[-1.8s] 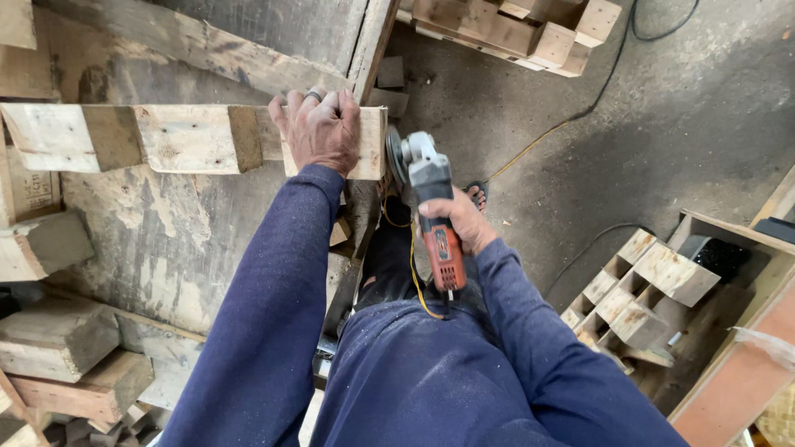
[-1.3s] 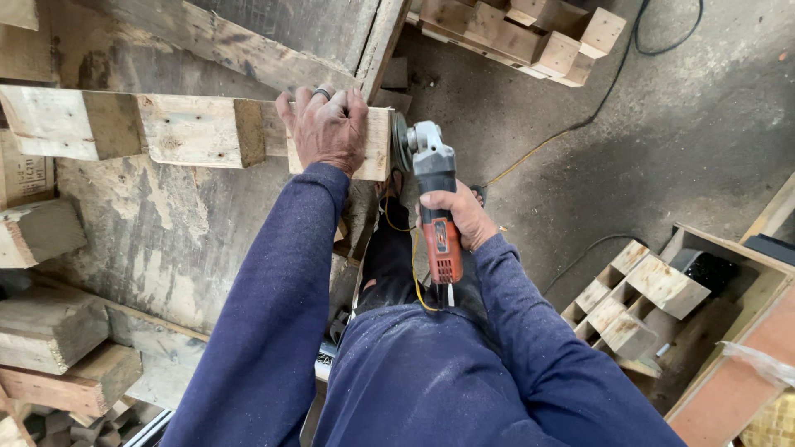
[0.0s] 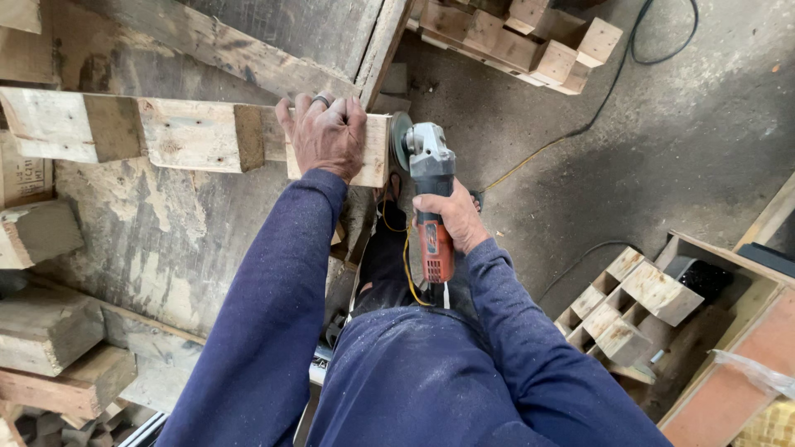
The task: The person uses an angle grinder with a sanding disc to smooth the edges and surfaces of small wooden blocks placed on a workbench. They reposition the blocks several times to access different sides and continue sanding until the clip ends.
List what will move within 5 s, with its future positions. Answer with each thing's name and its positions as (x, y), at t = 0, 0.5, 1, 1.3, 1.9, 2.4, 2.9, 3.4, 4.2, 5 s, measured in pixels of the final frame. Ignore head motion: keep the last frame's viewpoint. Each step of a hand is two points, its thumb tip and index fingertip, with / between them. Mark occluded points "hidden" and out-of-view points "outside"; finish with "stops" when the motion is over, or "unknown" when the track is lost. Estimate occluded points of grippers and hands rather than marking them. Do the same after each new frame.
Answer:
orange and grey angle grinder: (432, 199) (434, 200) (433, 198) (429, 213) (436, 210) (435, 228) (423, 242) (431, 239) (435, 211) (436, 206)
right hand: (419, 206)/(424, 191) (422, 206)/(423, 185) (423, 198)/(424, 188) (420, 219)/(421, 203) (425, 207)/(422, 193) (426, 237)/(428, 219) (411, 250)/(409, 241) (423, 240)/(420, 233) (428, 213)/(424, 211) (429, 206)/(426, 201)

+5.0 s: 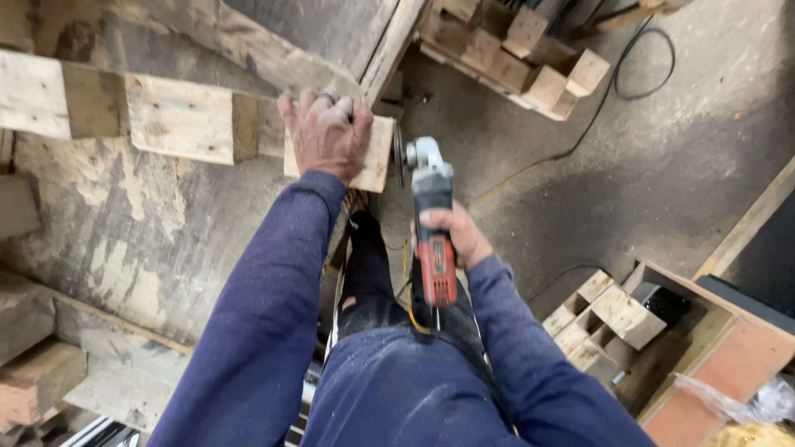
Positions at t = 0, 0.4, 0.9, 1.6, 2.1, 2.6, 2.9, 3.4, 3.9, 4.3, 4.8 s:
orange and grey angle grinder: (434, 216) (432, 214) (425, 243) (416, 218) (384, 195) (296, 184) (293, 190) (338, 195) (421, 231) (475, 240) (454, 226)
wooden pallet runner with three blocks: (191, 119) (191, 119) (193, 116) (188, 119) (188, 119) (188, 119) (182, 118) (191, 165) (198, 226) (208, 175) (188, 172)
left hand: (365, 94)/(356, 123) (363, 98)/(358, 124) (363, 95)/(357, 123) (347, 257)/(329, 191) (341, 288)/(340, 244) (275, 293)/(263, 233) (236, 170)/(211, 74) (252, 195)/(178, 118) (216, 204)/(169, 208) (212, 129)/(197, 149) (225, 195)/(274, 155)
right hand: (428, 216)/(423, 211) (425, 214)/(423, 207) (414, 250)/(414, 240) (402, 221)/(389, 213) (378, 184)/(378, 163) (284, 182)/(286, 173) (276, 198)/(288, 174) (325, 210)/(337, 175) (413, 248)/(403, 227) (472, 256)/(465, 228) (446, 238)/(435, 224)

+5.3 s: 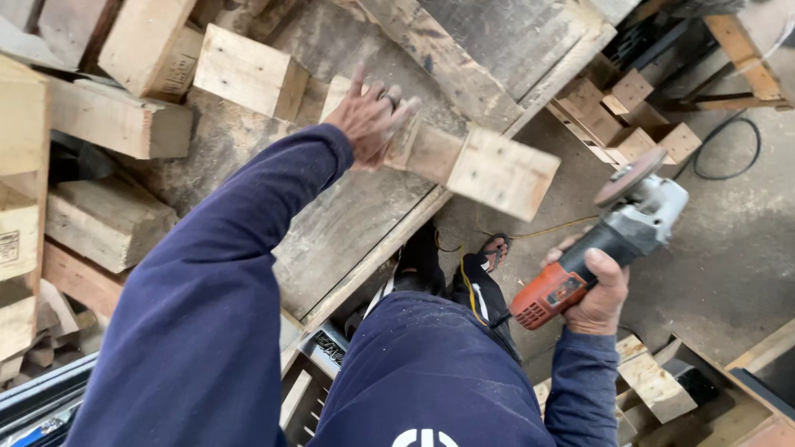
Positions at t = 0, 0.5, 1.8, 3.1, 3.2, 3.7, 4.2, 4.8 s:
orange and grey angle grinder: (599, 246) (590, 259) (600, 251) (521, 272) (521, 279) (524, 264) (526, 262) (523, 276)
wooden pallet runner with three blocks: (370, 123) (347, 119) (383, 125) (377, 120) stops
left hand: (379, 148)/(413, 100) (378, 202)/(405, 107) (518, 318)/(543, 306) (517, 133)/(494, 141) stops
right hand: (594, 256)/(588, 236) (587, 257)/(573, 244) (600, 247)/(572, 240) (512, 274)/(512, 259) (515, 279)/(512, 258) (516, 270)/(513, 256) (518, 262)/(517, 250) (515, 278)/(514, 260)

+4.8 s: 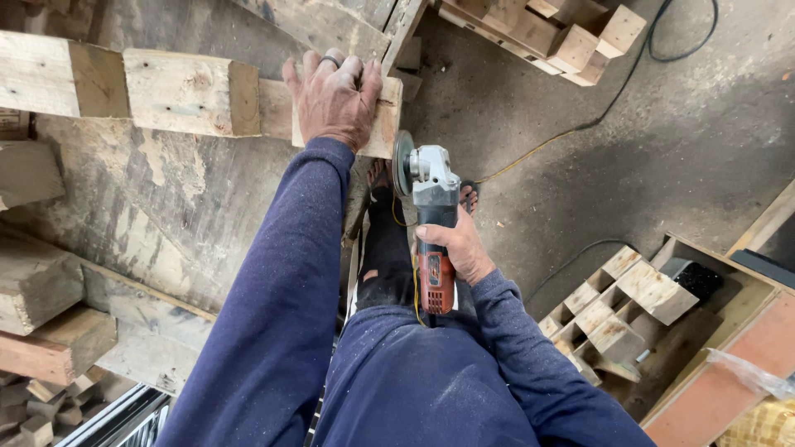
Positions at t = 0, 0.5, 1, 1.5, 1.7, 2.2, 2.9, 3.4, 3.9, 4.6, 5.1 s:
orange and grey angle grinder: (435, 223) (437, 207) (437, 196) (438, 183) (438, 200) (436, 205) (435, 219) (434, 200) (439, 192) (443, 172) (444, 174)
right hand: (422, 229)/(425, 209) (423, 210)/(428, 201) (429, 197)/(430, 188) (429, 190)/(429, 185) (426, 198)/(426, 194) (421, 205)/(421, 201) (424, 224)/(424, 210) (422, 208)/(423, 195) (425, 197)/(429, 177) (428, 175)/(432, 162) (430, 177)/(432, 163)

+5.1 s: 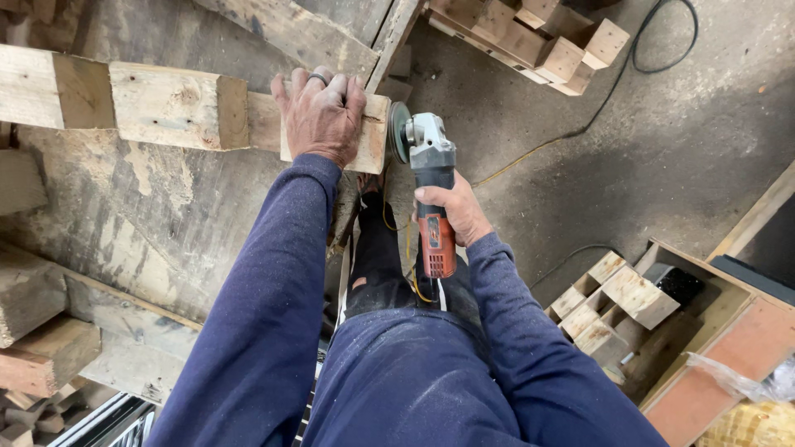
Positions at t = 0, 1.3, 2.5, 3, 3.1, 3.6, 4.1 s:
orange and grey angle grinder: (434, 189) (428, 209) (427, 222) (428, 191) (431, 195) (434, 197) (432, 186)
right hand: (420, 191)/(422, 177) (416, 228)/(420, 210) (416, 221)/(416, 202) (416, 196)/(419, 188) (418, 193)/(420, 181) (420, 198)/(421, 184) (419, 190)/(420, 179)

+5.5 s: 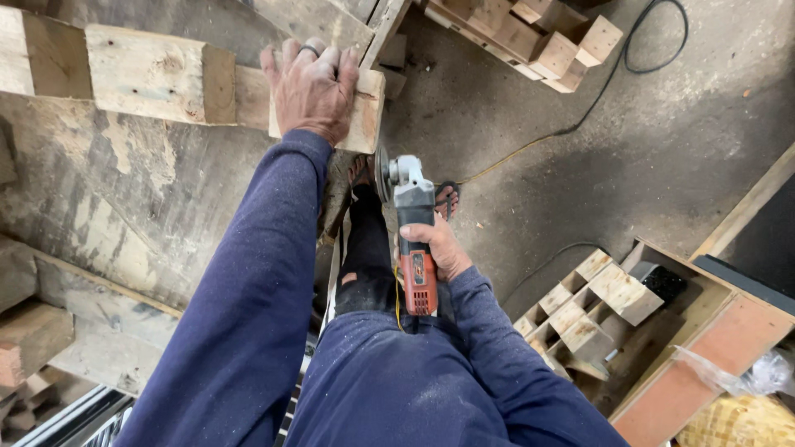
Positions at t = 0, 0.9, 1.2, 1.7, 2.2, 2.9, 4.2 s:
orange and grey angle grinder: (415, 230) (495, 194) (488, 203) (514, 192) (547, 201) (700, 171) (578, 100)
wooden pallet runner with three blocks: (161, 76) (145, 115) (145, 115) (160, 93) (204, 81) outside outside
left hand: (348, 59)/(339, 79) (451, 296)/(437, 254) (449, 320)/(432, 270) (188, 110)/(172, 41) (221, 143)/(214, 45) (615, 73)/outside (545, 13)/outside
right hand: (404, 231)/(402, 231) (502, 182)/(480, 171) (489, 204)/(469, 180) (517, 186)/(497, 181) (557, 196)/(538, 188) (717, 164)/(686, 160) (588, 92)/(570, 95)

